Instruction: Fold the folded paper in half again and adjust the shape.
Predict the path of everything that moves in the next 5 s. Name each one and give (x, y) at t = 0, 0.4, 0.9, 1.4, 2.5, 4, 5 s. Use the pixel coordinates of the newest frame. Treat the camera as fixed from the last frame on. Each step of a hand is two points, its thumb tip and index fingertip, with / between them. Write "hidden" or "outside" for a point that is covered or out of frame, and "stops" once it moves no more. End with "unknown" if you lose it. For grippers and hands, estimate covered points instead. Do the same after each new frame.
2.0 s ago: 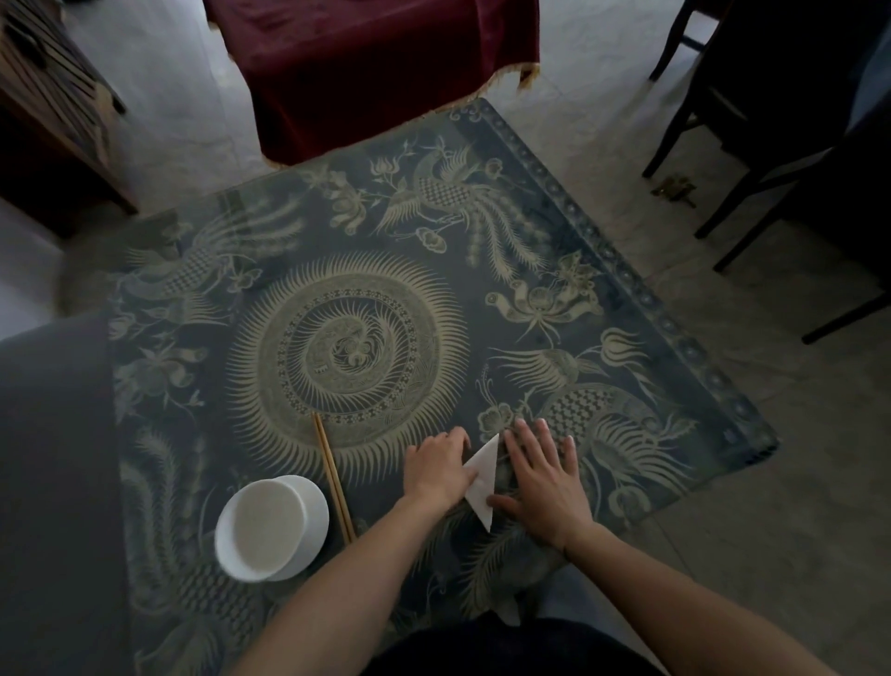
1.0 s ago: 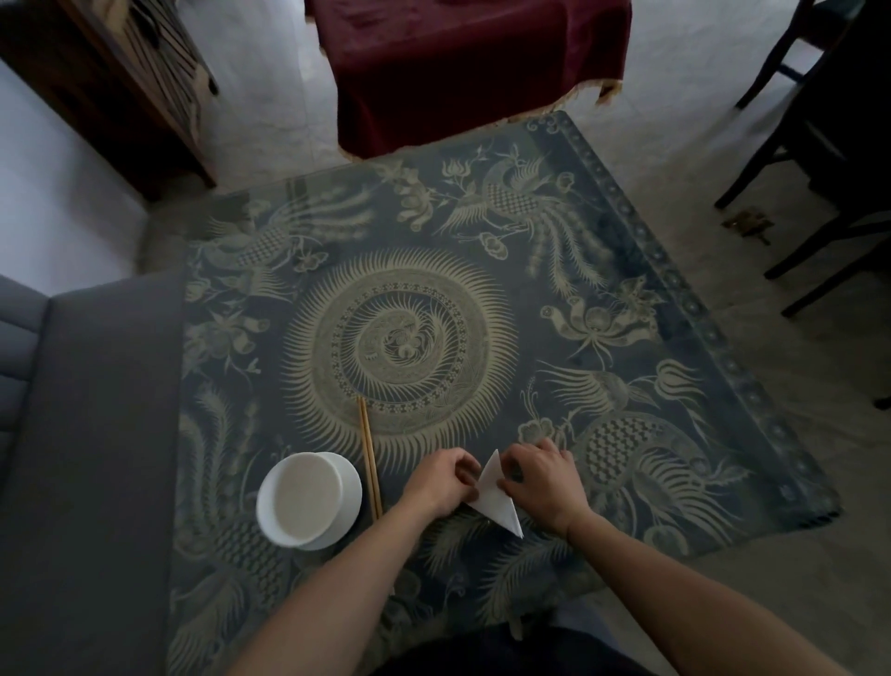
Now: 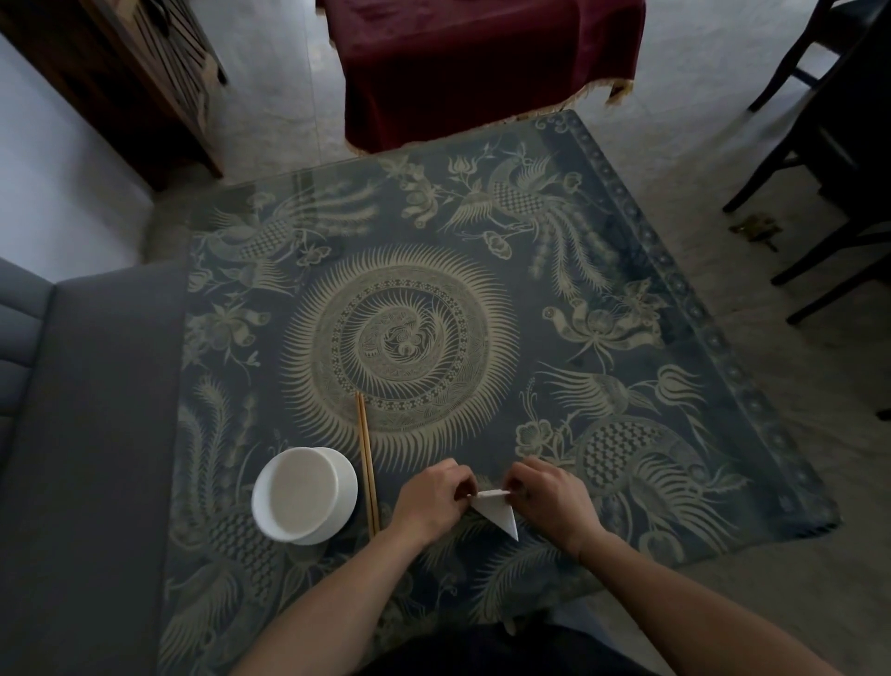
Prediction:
left hand: (470, 493)/(474, 489) (470, 496)/(475, 494) (494, 511)/(474, 493) (490, 524)/(478, 501) (470, 583)/(497, 514) (472, 581)/(498, 512) (469, 537)/(483, 488)
right hand: (509, 494)/(512, 485) (513, 495)/(511, 492) (502, 527)/(509, 493) (515, 552)/(515, 501) (541, 573)/(503, 520) (541, 560)/(501, 525) (542, 571)/(503, 526)

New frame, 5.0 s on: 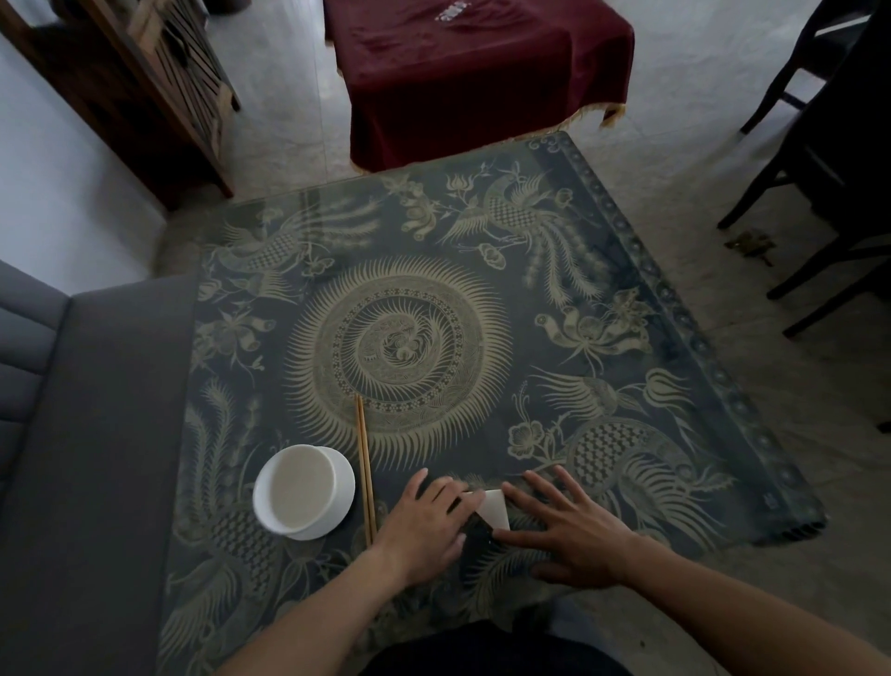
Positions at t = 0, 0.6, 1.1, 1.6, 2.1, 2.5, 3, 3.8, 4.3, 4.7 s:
white folded paper triangle: (491, 507) (497, 512) (491, 507) (490, 507) (487, 510) (481, 513) (445, 486) (418, 467) (408, 458) (406, 453)
left hand: (462, 532)/(476, 486) (470, 533)/(492, 486) (466, 540)/(499, 501) (471, 545)/(495, 513) (477, 500)/(476, 482) (478, 504)/(468, 498) (440, 483)/(426, 465) (415, 482)/(409, 479) (406, 470)/(397, 470) (402, 463)/(398, 466)
right hand: (532, 566)/(495, 522) (528, 563)/(510, 519) (546, 565)/(510, 522) (542, 560)/(502, 531) (510, 539)/(503, 532) (479, 514)/(486, 487) (450, 488)/(456, 479) (429, 468)/(435, 469) (421, 460)/(425, 457) (420, 455)/(423, 454)

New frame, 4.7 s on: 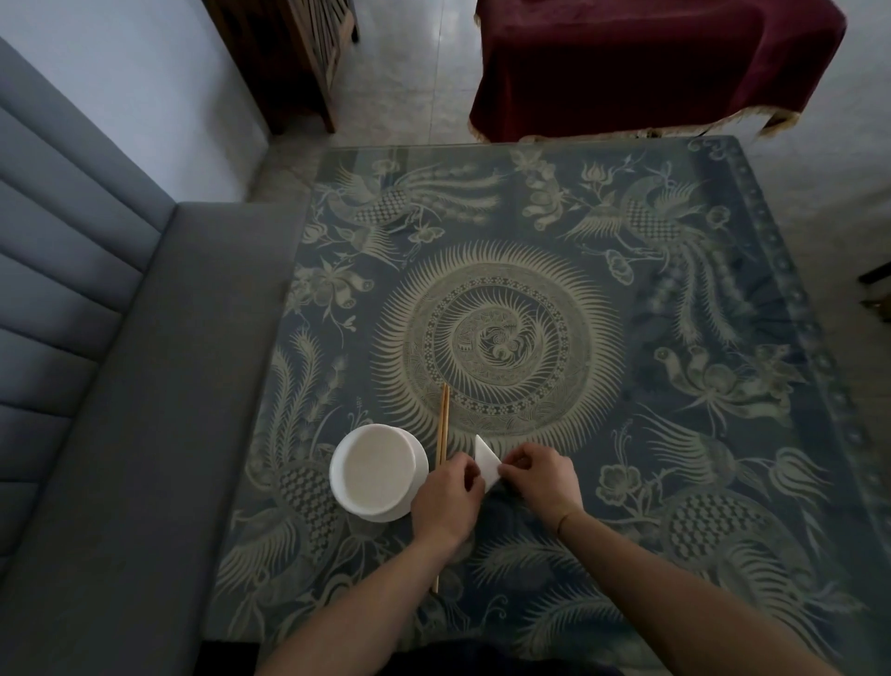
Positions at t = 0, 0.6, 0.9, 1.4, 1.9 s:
left hand: (482, 472)/(477, 474) (483, 473)/(474, 474) (484, 479)/(487, 459) (469, 482)/(487, 444) (480, 484)/(488, 439)
right hand: (501, 468)/(505, 469) (499, 463)/(509, 466) (498, 464)/(505, 458) (516, 503)/(506, 466) (512, 505)/(508, 456)

